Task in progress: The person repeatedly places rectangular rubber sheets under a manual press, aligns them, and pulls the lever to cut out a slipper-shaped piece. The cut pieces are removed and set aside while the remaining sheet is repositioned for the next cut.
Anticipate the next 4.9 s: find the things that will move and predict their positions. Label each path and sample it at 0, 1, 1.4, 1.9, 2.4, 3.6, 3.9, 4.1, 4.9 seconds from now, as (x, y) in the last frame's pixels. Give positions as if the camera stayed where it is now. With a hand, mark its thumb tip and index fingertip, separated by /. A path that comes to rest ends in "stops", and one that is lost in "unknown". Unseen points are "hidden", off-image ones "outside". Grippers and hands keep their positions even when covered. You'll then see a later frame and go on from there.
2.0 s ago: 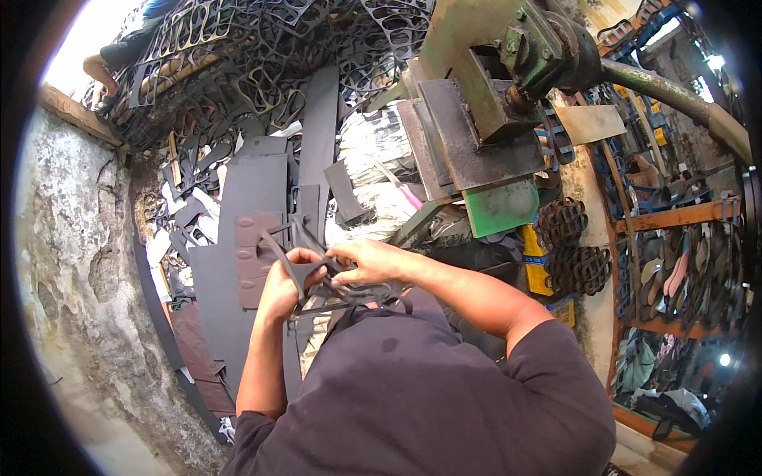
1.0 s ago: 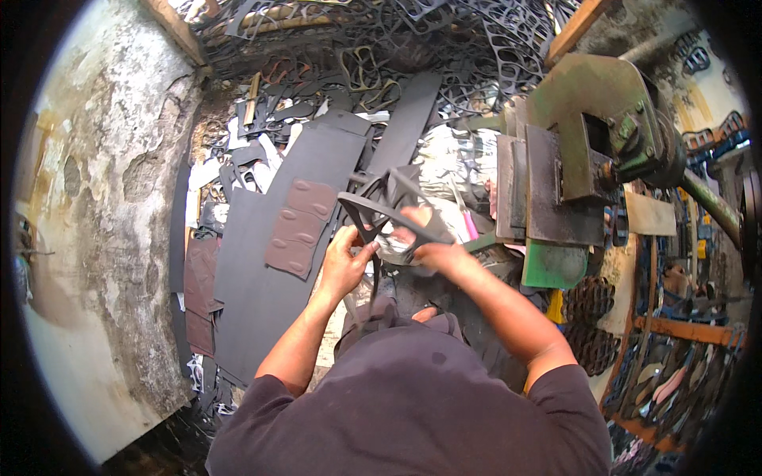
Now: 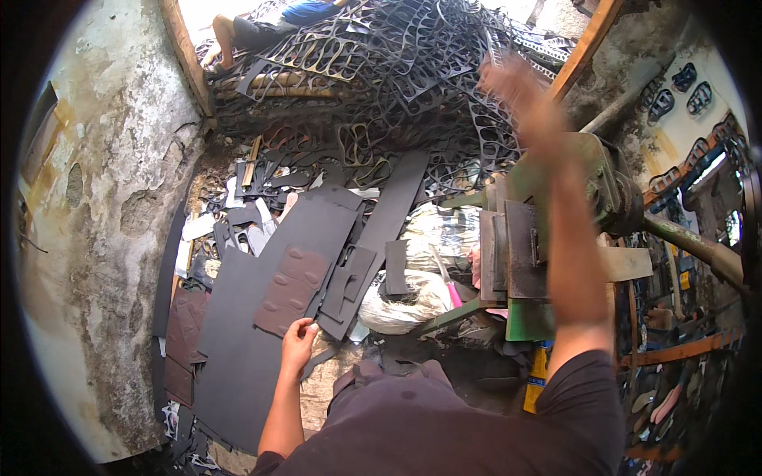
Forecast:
brown embossed rubber sheet: (292, 290) (292, 290) (292, 290) (295, 288) (224, 263) (195, 266) stops
wide dark grey rubber sheet: (307, 244) (307, 244) (307, 244) (307, 244) (307, 244) (246, 263) (244, 266) (236, 270) (258, 351)
long dark grey rubber sheet: hidden hidden hidden hidden hidden (292, 274) (289, 277) (282, 279) (367, 248)
left hand: (318, 325)/(313, 319) (306, 423)/(301, 421) (283, 441)/(281, 440) (292, 464)/(291, 466) (283, 453)/(282, 454) (221, 321)/(212, 313) (222, 325)/(214, 317) (209, 319)/(206, 307) (282, 361)/(297, 362)
right hand: (500, 93)/(494, 80) (414, 340)/(418, 339) (333, 324)/(338, 323) (309, 302)/(323, 307) (225, 290)/(229, 291) (288, 301)/(297, 301) (286, 293)/(301, 299) (285, 290)/(294, 293) (322, 305)/(326, 298)

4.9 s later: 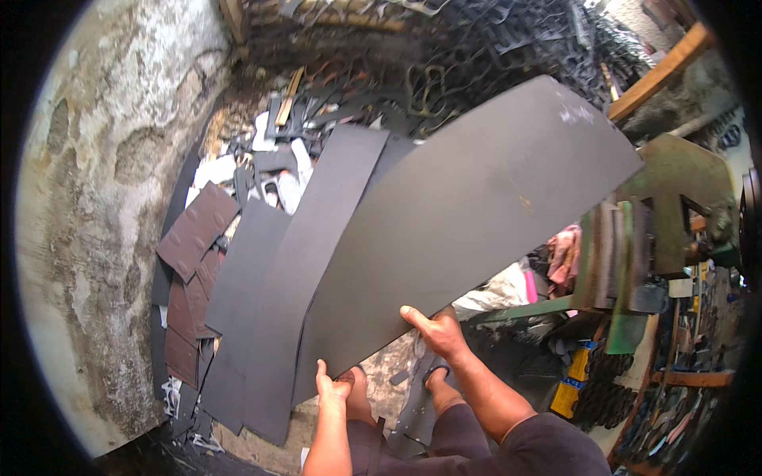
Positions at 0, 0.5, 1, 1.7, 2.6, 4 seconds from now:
long dark grey rubber sheet: (446, 220) (665, 235) (624, 359) (607, 438) (629, 344) (614, 296)
sole-shaped cutting die with blue crossbars: hidden hidden hidden (654, 267) (654, 267) (639, 357)
sole-shaped cutting die with blue crossbars: hidden hidden hidden (671, 282) (671, 282) (653, 356)
left hand: (313, 359)/(331, 357) (291, 366)/(303, 351) (372, 343)/(373, 336) (308, 291)/(329, 268) (262, 345)/(270, 323) (482, 312)/(480, 302)

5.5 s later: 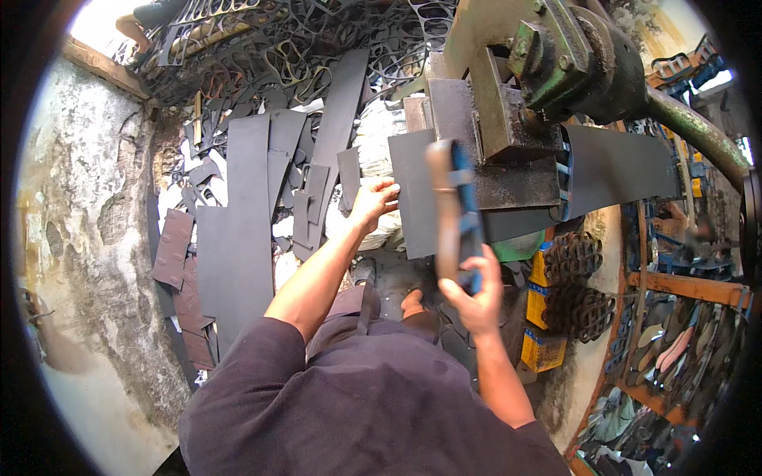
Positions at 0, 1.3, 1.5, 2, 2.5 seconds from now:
long dark grey rubber sheet: (524, 219) (548, 222) (536, 219) stops
sole-shaped cutting die with blue crossbars: (455, 217) (445, 207) (440, 199) stops
left hand: (398, 186)/(400, 183) (433, 176)/(416, 161) (435, 181)/(419, 157) (439, 173)/(424, 145) (438, 170)/(420, 144)
right hand: (445, 282)/(469, 265) (462, 248)/(488, 222) (446, 255)/(477, 224) (441, 248)/(480, 219) (440, 247)/(478, 219)

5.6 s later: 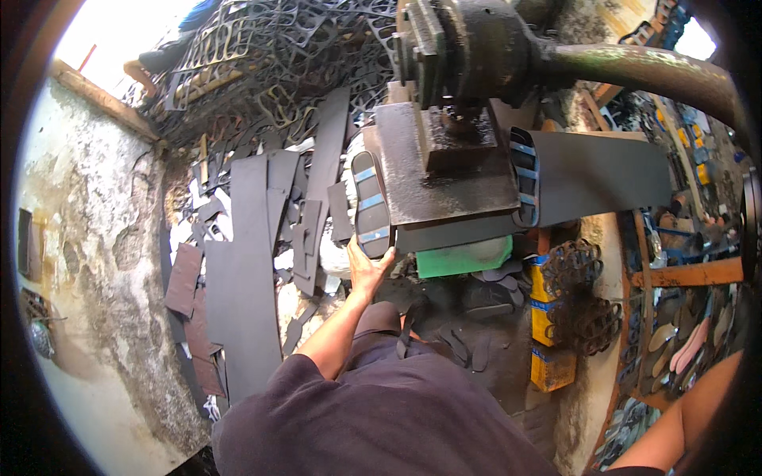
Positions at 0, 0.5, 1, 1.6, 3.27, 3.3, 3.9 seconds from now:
long dark grey rubber sheet: (506, 220) (506, 220) (506, 220) (506, 220) (506, 220) (506, 220) (481, 236)
sole-shaped cutting die with blue crossbars: (370, 203) (322, 212) (404, 286) (380, 281) (388, 221) stops
black rubber sole piece: (371, 214) (387, 240) (406, 271) (458, 386) hidden hidden hidden
left hand: (393, 243)/(354, 228) (320, 211)/(301, 184) (416, 309)/(422, 262) (384, 294)/(398, 248) (367, 222)/(373, 215) (367, 221)/(372, 214) (368, 224)/(366, 206)

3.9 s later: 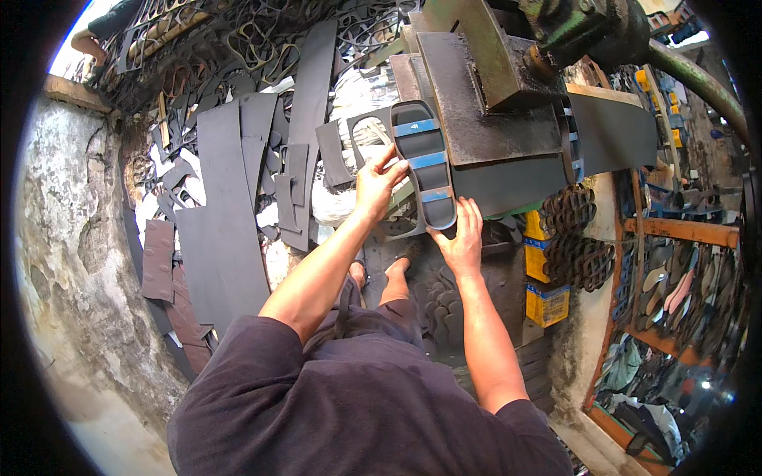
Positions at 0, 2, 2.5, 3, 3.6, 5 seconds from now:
long dark grey rubber sheet: (530, 178) (603, 138) (603, 138) (603, 138) (537, 180) (519, 182)
sole-shaped cutting die with blue crossbars: (424, 163) hidden hidden (374, 150) (397, 151) (582, 149)
metal press lever: (702, 86) (608, 172) (665, 136) (717, 98) stops
left hand: (406, 164)/(397, 144) (511, 269)/(525, 237) (398, 190)/(392, 183) (411, 157)/(365, 131) (420, 170)/(393, 129) (417, 168)/(402, 163)
right hand: (433, 230)/(458, 202) (598, 271)/(622, 274) unknown

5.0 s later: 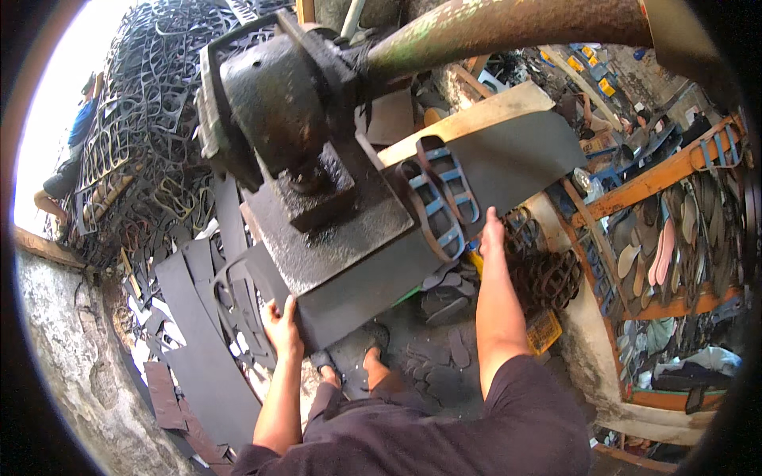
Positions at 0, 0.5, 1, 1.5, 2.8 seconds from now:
long dark grey rubber sheet: (411, 256) (401, 255) (412, 257) (401, 242) (363, 283)
sole-shaped cutting die with blue crossbars: (430, 212) (430, 212) (430, 212) (430, 212) (257, 305)
left hand: (293, 296)/(283, 294) (279, 303)/(271, 303) (295, 305)/(287, 302) (281, 291)/(276, 284) (280, 298)/(287, 292)
right hand: (494, 207)/(488, 218) (529, 169)/(541, 169) (531, 164)/(545, 162) (454, 181)/(466, 169) (295, 332)/(310, 312)

